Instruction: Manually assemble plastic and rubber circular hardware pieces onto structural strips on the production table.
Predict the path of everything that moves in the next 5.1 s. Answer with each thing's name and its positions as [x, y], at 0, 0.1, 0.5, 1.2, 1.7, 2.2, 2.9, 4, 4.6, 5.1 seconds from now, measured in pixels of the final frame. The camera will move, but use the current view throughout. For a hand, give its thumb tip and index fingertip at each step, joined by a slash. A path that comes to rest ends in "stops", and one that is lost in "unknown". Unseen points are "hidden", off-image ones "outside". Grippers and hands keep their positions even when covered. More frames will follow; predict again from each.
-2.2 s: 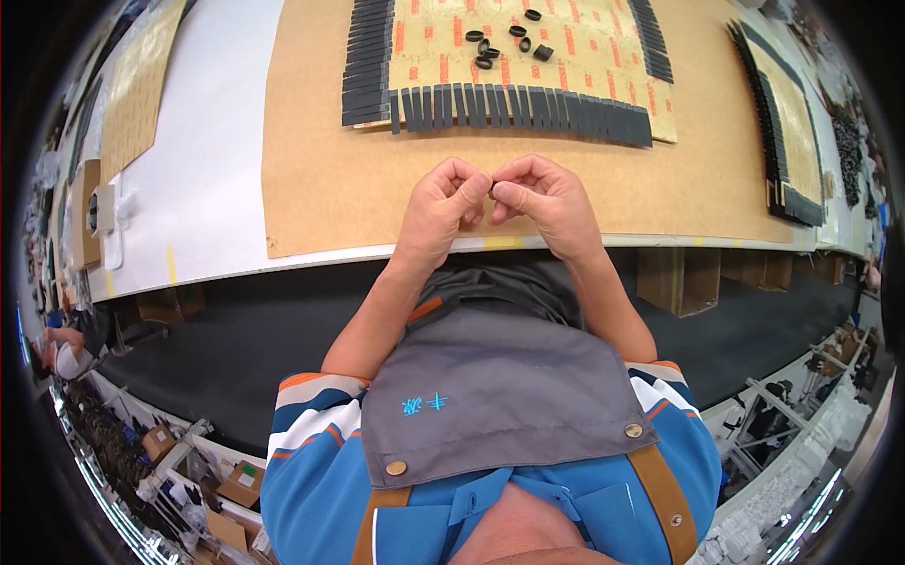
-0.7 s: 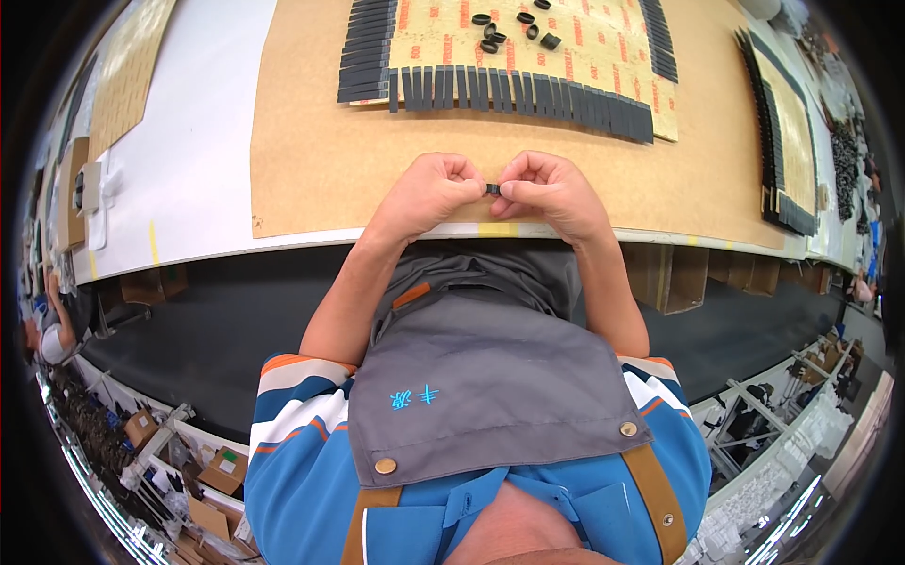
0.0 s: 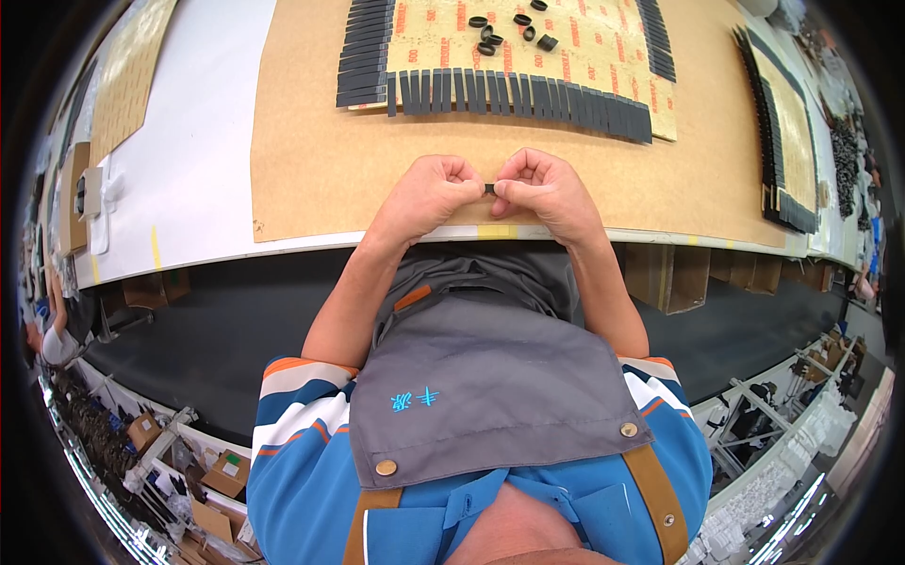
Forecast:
black strip loop: [489, 188] [488, 188] [486, 188] [486, 191] [513, 92] [532, 23] [540, 17] stops
bunch of black strips: hidden hidden hidden hidden hidden hidden [652, 66] [673, 79] [509, 157] [511, 162]
left hand: [480, 187]/[478, 193] [480, 187]/[477, 193] [478, 188]/[475, 192] [479, 190]/[476, 196] [469, 173]/[466, 199] [490, 41]/[483, 10] [501, 160]/[507, 167] [506, 146]/[530, 163] [520, 130]/[544, 113] [520, 131]/[547, 113]
right hand: [500, 185]/[503, 182] [499, 185]/[502, 182] [495, 186]/[500, 181] [490, 186]/[493, 210] [529, 95]/[539, 121] [546, 28]/[546, 22] [671, 58]/[667, 73] [686, 91]/[684, 91] [535, 158]/[540, 150] [527, 166]/[530, 171]

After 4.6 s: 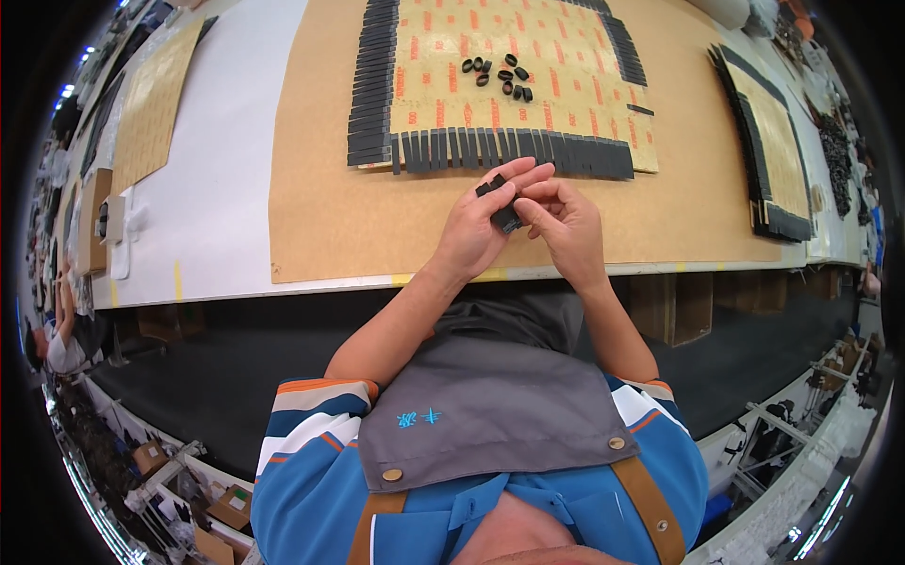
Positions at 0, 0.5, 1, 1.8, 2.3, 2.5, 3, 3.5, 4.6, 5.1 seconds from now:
bunch of black strips: [499, 205] [501, 209] [499, 213] [470, 211] [471, 208] [470, 208] [467, 209] [465, 210] [451, 216] [486, 217]
flat black strip: [641, 109] [641, 109] [641, 109] [641, 109] [651, 102] [645, 89] [630, 79] [650, 84] hidden hidden
left hand: [507, 181]/[529, 162] [506, 181]/[531, 162] [491, 177]/[527, 171] [471, 179]/[499, 184] [482, 181]/[502, 194] unknown
right hand: [521, 204]/[526, 197] [515, 212]/[518, 216] [523, 206]/[525, 202] [619, 124]/[620, 131] [661, 107]/[658, 109] [664, 92]/[659, 94] [633, 74]/[636, 82] [656, 85]/[655, 88] [654, 124]/[660, 121] [636, 94]/[641, 88]

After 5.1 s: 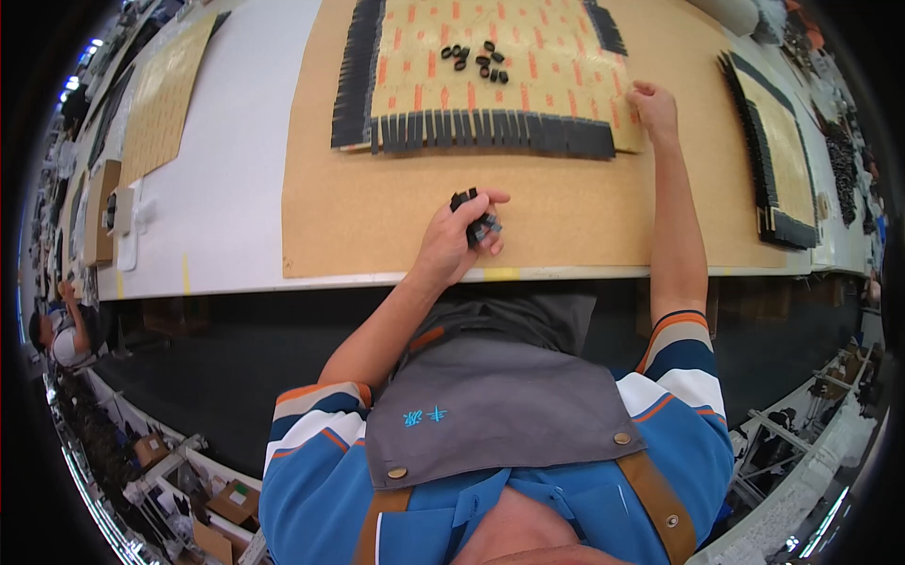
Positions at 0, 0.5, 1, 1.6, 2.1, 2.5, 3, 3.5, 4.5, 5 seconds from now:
bunch of black strips: [474, 216] [473, 217] [462, 214] [450, 186] [458, 203] [375, 192] [421, 214] [457, 222] stops
black strip loop: hidden hidden [494, 201] [514, 166] [490, 188] [613, 156] [528, 201] [498, 224] [498, 242] [507, 237]
left hand: [480, 198]/[501, 201] [481, 193]/[506, 199] [464, 181]/[495, 192] [472, 181]/[495, 175] [463, 186]/[482, 195] [394, 187]/[408, 189] [445, 207]/[459, 218] [483, 218]/[495, 226] [491, 239]/[490, 249] [489, 239]/[480, 249]
right hand: [633, 91]/[639, 85] [495, 222]/[502, 225] [510, 212]/[515, 216] [529, 183]/[533, 185] [505, 203]/[507, 203] [622, 171]/[616, 168] [552, 201]/[548, 199] [510, 220]/[508, 221] [505, 238]/[507, 238] [522, 237]/[510, 227]

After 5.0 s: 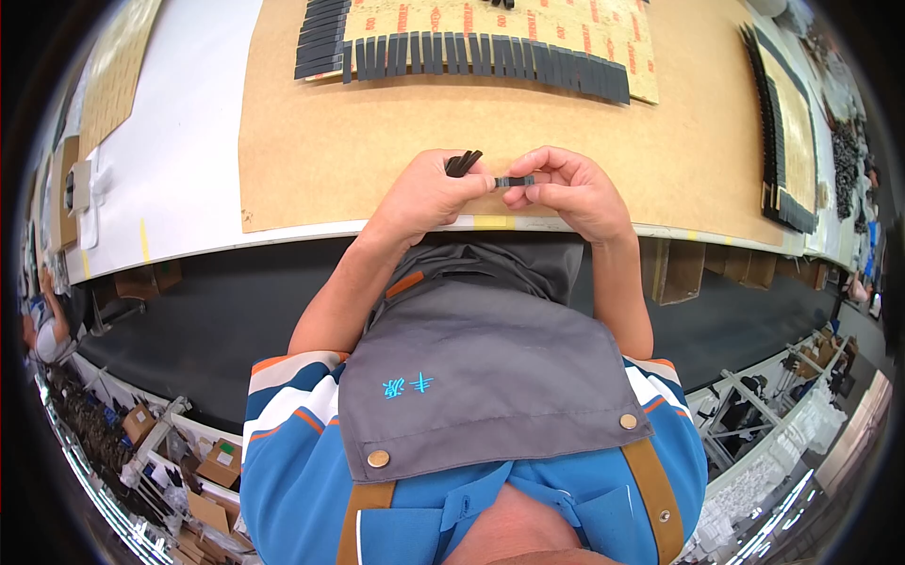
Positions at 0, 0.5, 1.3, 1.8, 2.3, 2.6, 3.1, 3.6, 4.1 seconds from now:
bunch of black strips: [461, 164] [467, 167] [466, 164] [466, 165] [468, 168] [469, 169] [471, 163] [465, 171] [440, 154]
black strip loop: [513, 181] [504, 188] [498, 185] [498, 186] [497, 189] [497, 191] [502, 185] [522, 81] outside
right hand: [531, 183]/[516, 170] [521, 184]/[511, 179] [508, 181]/[512, 177] [507, 182]/[512, 176] unknown

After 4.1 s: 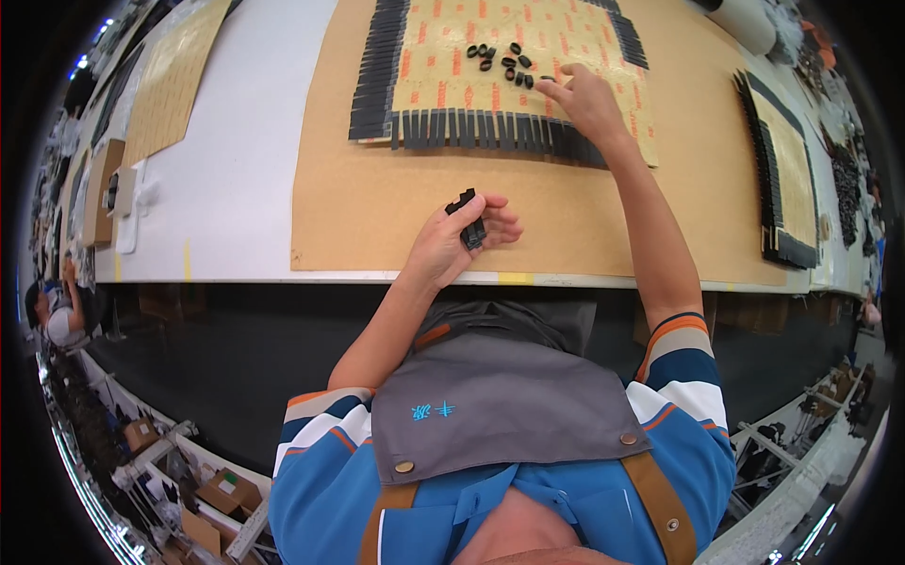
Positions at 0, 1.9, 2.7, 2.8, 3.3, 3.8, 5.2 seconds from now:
black strip loop: [547, 79] [571, 109] stops
left hand: [475, 197]/[500, 204] [503, 236]/[498, 245] [501, 236]/[497, 241] [500, 237]/[493, 245] [499, 239]/[488, 247] [499, 240]/[488, 247] [487, 223]/[497, 238]
right hand: [546, 84]/[560, 91] [519, 235]/[518, 235] [531, 235]/[520, 230] [530, 237]/[521, 230] [520, 235]/[520, 233] [517, 235]/[519, 232] [522, 155]/[532, 173]

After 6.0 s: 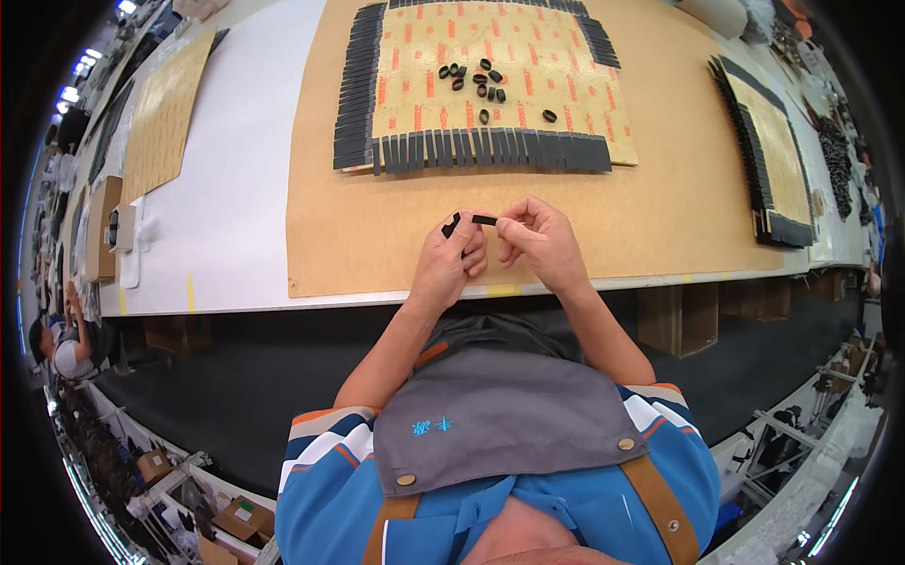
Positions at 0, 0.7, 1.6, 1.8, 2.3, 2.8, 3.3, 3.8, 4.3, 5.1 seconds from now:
black strip loop: [484, 220] hidden [488, 241] [488, 244] [497, 238] [491, 243] stops
left hand: [462, 209]/[482, 221] [485, 224]/[482, 235] [482, 237]/[478, 242] [484, 243]/[478, 253] [480, 239]/[477, 246] [483, 239]/[478, 246] [483, 239]/[476, 247] [483, 240]/[476, 250] stops
right hand: [503, 219]/[503, 220] [501, 230]/[496, 230] [498, 236]/[495, 239] [495, 239]/[494, 242] [508, 241]/[501, 235] [504, 238]/[502, 237] [498, 238]/[501, 236] [496, 240]/[501, 236] [493, 234]/[493, 230] [498, 248]/[503, 258]

